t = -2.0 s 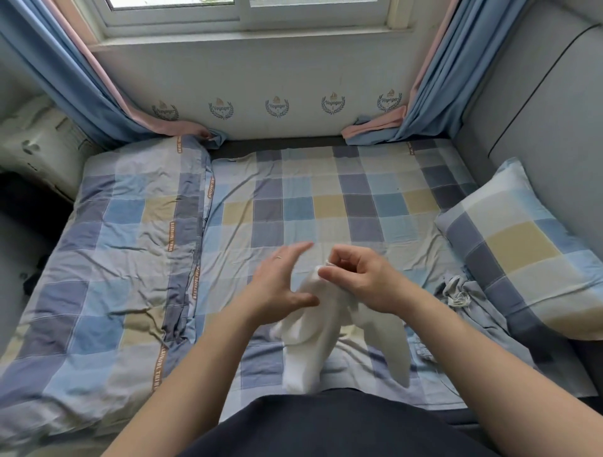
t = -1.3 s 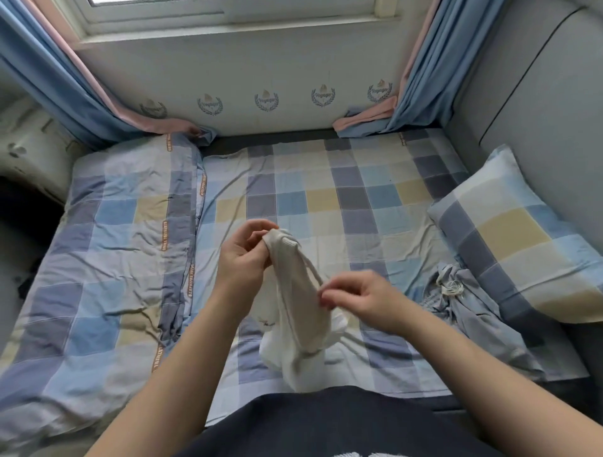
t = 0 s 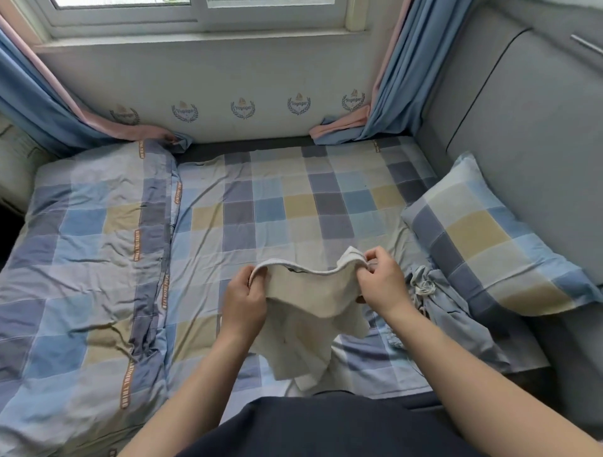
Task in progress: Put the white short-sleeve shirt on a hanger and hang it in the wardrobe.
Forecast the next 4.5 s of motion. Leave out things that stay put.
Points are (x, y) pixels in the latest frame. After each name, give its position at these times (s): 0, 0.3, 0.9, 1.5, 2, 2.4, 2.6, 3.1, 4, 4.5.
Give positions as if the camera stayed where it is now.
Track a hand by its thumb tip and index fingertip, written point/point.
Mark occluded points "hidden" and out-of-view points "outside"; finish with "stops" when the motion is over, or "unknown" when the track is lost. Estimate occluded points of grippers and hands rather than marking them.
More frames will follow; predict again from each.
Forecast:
white short-sleeve shirt: (306, 316) (312, 309) (298, 342) outside hidden hidden hidden hidden hidden hidden
left hand: (260, 269)/(264, 288) (316, 253)/(318, 264) (282, 266)/(296, 277) outside unknown
right hand: (358, 266)/(359, 264) (329, 294)/(337, 249) (417, 397)/(406, 371) unknown

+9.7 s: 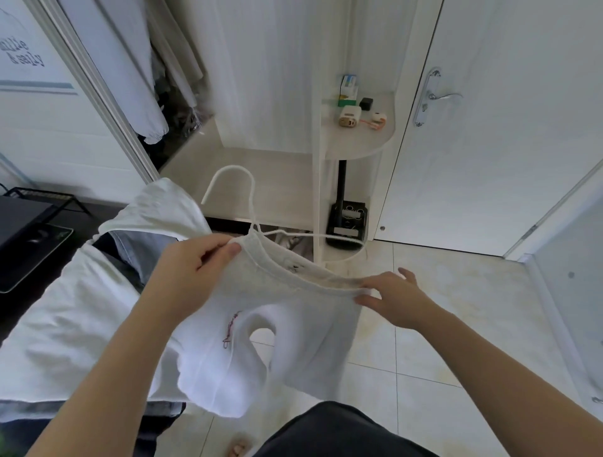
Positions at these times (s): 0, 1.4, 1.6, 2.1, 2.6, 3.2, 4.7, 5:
white short-sleeve shirt: (273, 320) (316, 330) (316, 324) (300, 333) (324, 312) (300, 313) (297, 287) (296, 280)
white wire hanger: (264, 243) (298, 259) (270, 249) (320, 258) (338, 246) (344, 242) (278, 200) (289, 186)
left hand: (234, 245)/(239, 256) (269, 260)/(269, 264) (238, 247)/(243, 247) (270, 250)/(270, 254) (250, 259)/(253, 247) (190, 262)/(205, 252) (195, 217)/(203, 215) (208, 188)/(216, 191)
right hand: (356, 293)/(359, 297) (334, 258)/(337, 261) (352, 257)/(349, 264) (329, 251)/(334, 268) (352, 238)/(349, 253) (357, 238)/(357, 254) (383, 225)/(380, 194) (386, 241)/(375, 238)

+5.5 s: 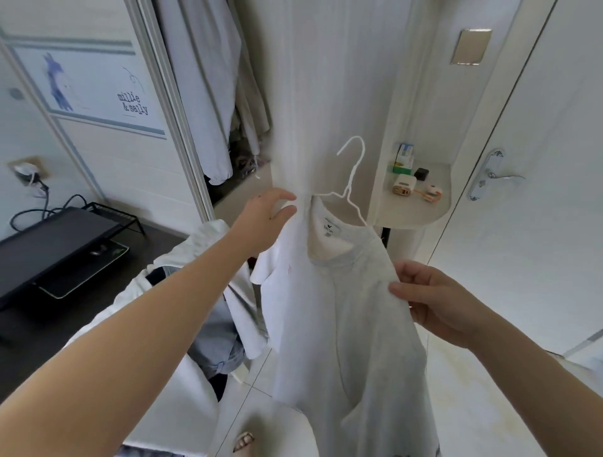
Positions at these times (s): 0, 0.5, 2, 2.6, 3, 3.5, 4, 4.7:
white short-sleeve shirt: (339, 330) (308, 206) outside outside outside outside outside hidden
white wire hanger: (341, 207) (318, 100) outside outside outside outside outside hidden
left hand: (292, 207)/(295, 200) (296, 184)/(296, 184) outside outside outside outside outside outside
right hand: (388, 288)/(375, 280) (318, 144)/(315, 140) outside outside outside outside outside outside

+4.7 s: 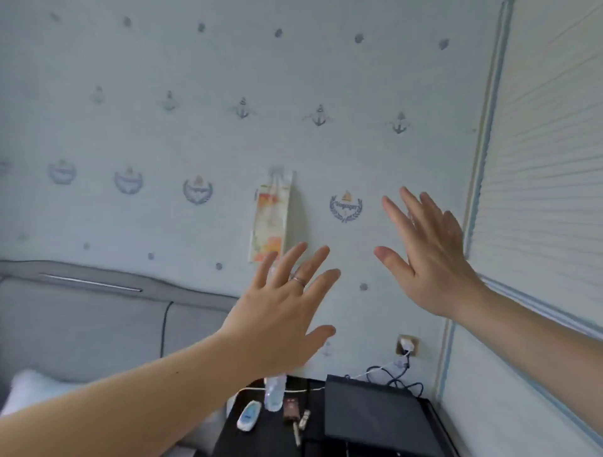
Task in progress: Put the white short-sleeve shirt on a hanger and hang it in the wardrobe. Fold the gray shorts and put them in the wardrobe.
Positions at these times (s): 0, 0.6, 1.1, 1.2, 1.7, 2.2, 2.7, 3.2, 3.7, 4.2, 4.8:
left hand: (337, 323)/(338, 262) outside outside outside outside outside outside outside unknown
right hand: (381, 245)/(386, 200) outside/(4, 430) outside outside outside outside outside outside unknown

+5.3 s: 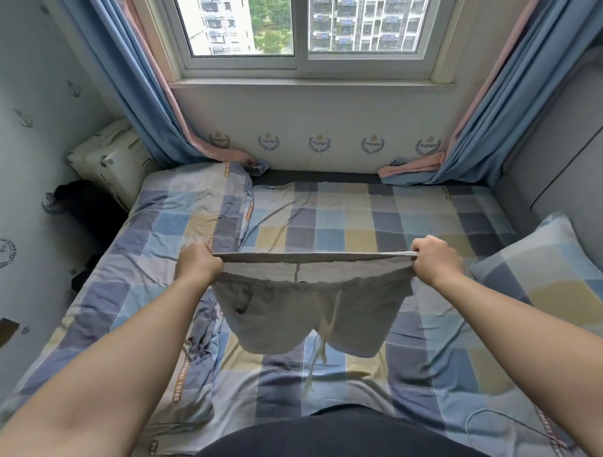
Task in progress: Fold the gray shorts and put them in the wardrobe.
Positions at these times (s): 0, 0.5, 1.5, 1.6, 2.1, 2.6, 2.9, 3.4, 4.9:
gray drawstring shorts: (311, 302) (319, 296) (317, 278) (317, 277) (307, 297) (324, 284) (325, 307) (315, 303) (329, 379)
left hand: (208, 264)/(213, 262) (215, 282)/(216, 280) (219, 242)/(224, 258) (222, 239)/(225, 251) (292, 225)/(302, 227) (321, 258)/(318, 240) (321, 264)/(330, 256) (310, 255)/(310, 255) (296, 434)/(297, 427)
right hand: (424, 257)/(414, 261) (425, 265)/(426, 264) (403, 233)/(400, 235) (396, 229)/(399, 238) (331, 239)/(330, 238) (356, 238)/(348, 228) (338, 295)/(328, 239) (335, 320)/(339, 286) (366, 440)/(365, 443)

